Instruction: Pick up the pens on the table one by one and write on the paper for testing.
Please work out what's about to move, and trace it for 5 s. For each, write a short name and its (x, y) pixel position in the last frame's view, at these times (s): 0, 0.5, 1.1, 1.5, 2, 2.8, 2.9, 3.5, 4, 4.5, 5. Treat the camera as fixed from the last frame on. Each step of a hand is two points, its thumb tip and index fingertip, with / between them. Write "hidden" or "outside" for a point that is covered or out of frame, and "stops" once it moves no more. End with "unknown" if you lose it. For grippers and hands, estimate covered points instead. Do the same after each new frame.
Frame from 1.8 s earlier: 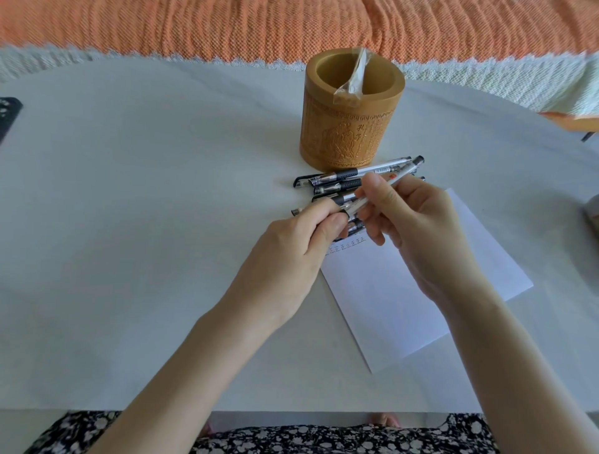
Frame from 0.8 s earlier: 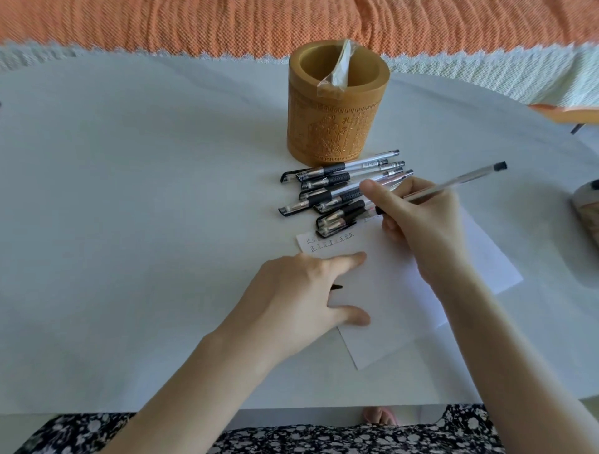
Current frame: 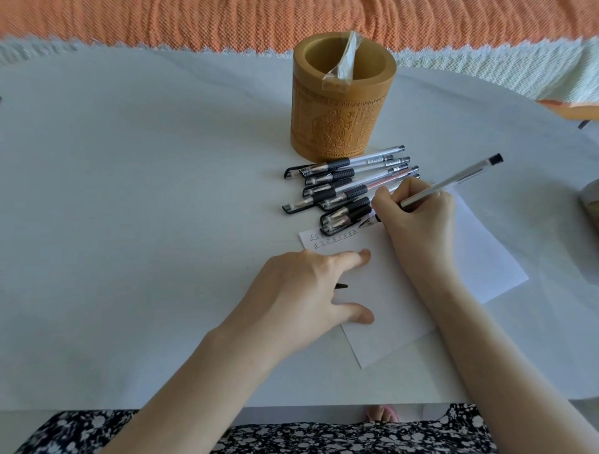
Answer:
black gel pen: (431, 191) (431, 188) (431, 189) (432, 189) (432, 190) (431, 189) (431, 189) (432, 188) (433, 188) (465, 180) (431, 191)
clear pen cap with black clip: (341, 286) (341, 286) (341, 286) (341, 286) (341, 286) (341, 286) (340, 285) (340, 286) (340, 287) (342, 266) (335, 237)
left hand: (385, 309)/(381, 238) (384, 308)/(378, 238) (385, 309)/(378, 239) (384, 309)/(378, 239) (384, 309)/(378, 239) (384, 309)/(377, 240) (384, 310)/(378, 240) (385, 308)/(379, 238) (387, 306)/(380, 235) (392, 286)/(382, 240) (346, 247)/(355, 206)
right hand: (380, 193)/(401, 218) (381, 192)/(401, 216) (381, 196)/(401, 218) (381, 201)/(403, 218) (382, 198)/(404, 219) (381, 201)/(401, 221) (381, 200)/(401, 219) (384, 201)/(404, 214) (382, 201)/(404, 216) (408, 162)/(433, 198) (383, 170)/(378, 208)

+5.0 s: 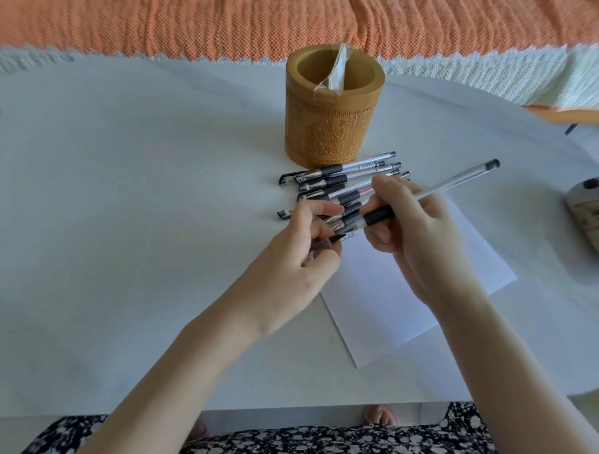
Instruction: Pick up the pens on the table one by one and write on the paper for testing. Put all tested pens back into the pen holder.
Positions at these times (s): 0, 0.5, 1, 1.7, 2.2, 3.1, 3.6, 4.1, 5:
bamboo pen holder: (330, 108) (330, 108) (330, 108) (330, 108) (330, 108) (330, 108) (330, 108) (330, 108) (320, 121)
black gel pen: (419, 197) (376, 198) (379, 198) (360, 192) (348, 204) hidden hidden hidden hidden
clear pen cap with black clip: (328, 242) (311, 230) (325, 220) (312, 210) (318, 214) hidden hidden hidden hidden
bunch of gel pens: (343, 185) (343, 185) (343, 185) (343, 185) (343, 185) (343, 193) (347, 165) (415, 159) (489, 141)
left hand: (338, 251)/(347, 212) (331, 231)/(339, 220) (339, 216)/(321, 230) (323, 208)/(304, 220) (328, 215)/(316, 210) (373, 308)/(365, 270) (366, 302)/(365, 265) (300, 172)/(257, 116) (348, 140)/(292, 60)
right hand: (373, 177)/(368, 213) (341, 204)/(341, 212) (347, 202)/(344, 207) (345, 187)/(347, 224) (351, 223)/(342, 153) (358, 217)/(342, 167) (353, 179)/(355, 162) (365, 165)/(364, 167) (427, 147)/(421, 145)

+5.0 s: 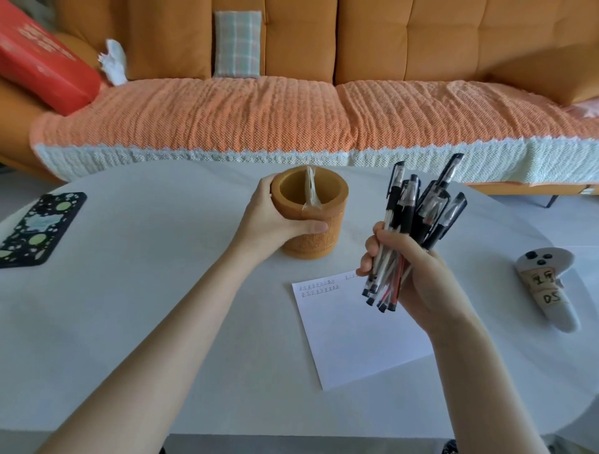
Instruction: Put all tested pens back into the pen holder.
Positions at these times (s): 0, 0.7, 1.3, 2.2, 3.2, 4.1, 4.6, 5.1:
bamboo pen holder: (310, 212) (314, 256) (312, 258) (308, 263) stops
bunch of gel pens: (407, 234) (408, 226) (326, 250) (267, 230) (258, 242) (267, 235) (261, 238) (255, 235)
black gel pen: hidden hidden hidden (383, 230) (318, 173) (301, 219) stops
pair of red gel pens: hidden hidden hidden hidden hidden (295, 242) (299, 247) (366, 171)
left hand: (328, 227)/(292, 174) (335, 280)/(297, 216) (349, 201)/(359, 224) (271, 175)/(282, 191) (270, 192)/(279, 202) (258, 178)/(278, 193) (264, 182)/(287, 196) (270, 194)/(280, 204)
right hand: (375, 235)/(371, 233) (364, 228)/(363, 236) (290, 255)/(292, 279) (361, 187)/(339, 248) (302, 176)/(314, 178) (277, 228)/(277, 226) (280, 237)/(271, 239) (356, 174)/(361, 172)

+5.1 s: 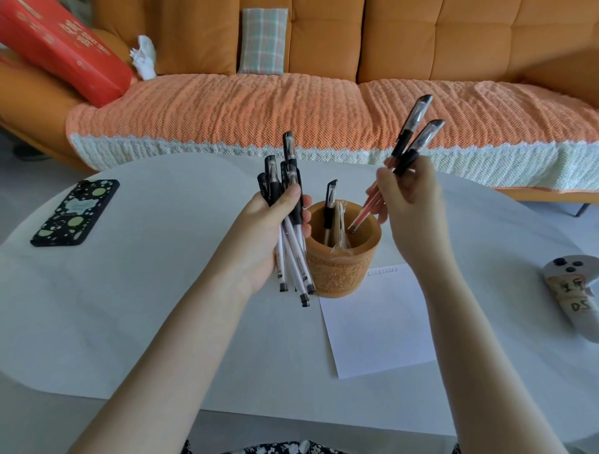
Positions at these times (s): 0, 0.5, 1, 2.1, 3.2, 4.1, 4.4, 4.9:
bunch of gel pens: (288, 223) (293, 226) (305, 236) (259, 239) (306, 182) (330, 212) stops
pair of red gel pens: (396, 167) (359, 215) stops
pair of black gel pens: hidden hidden (320, 211) (361, 176) (323, 210) hidden hidden hidden
left hand: (299, 186)/(309, 196) (306, 190)/(314, 195) (324, 201)/(336, 195) (270, 204)/(280, 192) (313, 154)/(317, 147) (339, 184)/(343, 150) (335, 183)/(343, 167) (311, 197)/(292, 160)
right hand: (384, 170)/(389, 168) (352, 201)/(366, 190) (327, 187)/(320, 208) (386, 139)/(391, 146) (394, 206)/(377, 203) (362, 193)/(367, 152) (363, 191)/(347, 172) (344, 264)/(377, 187)

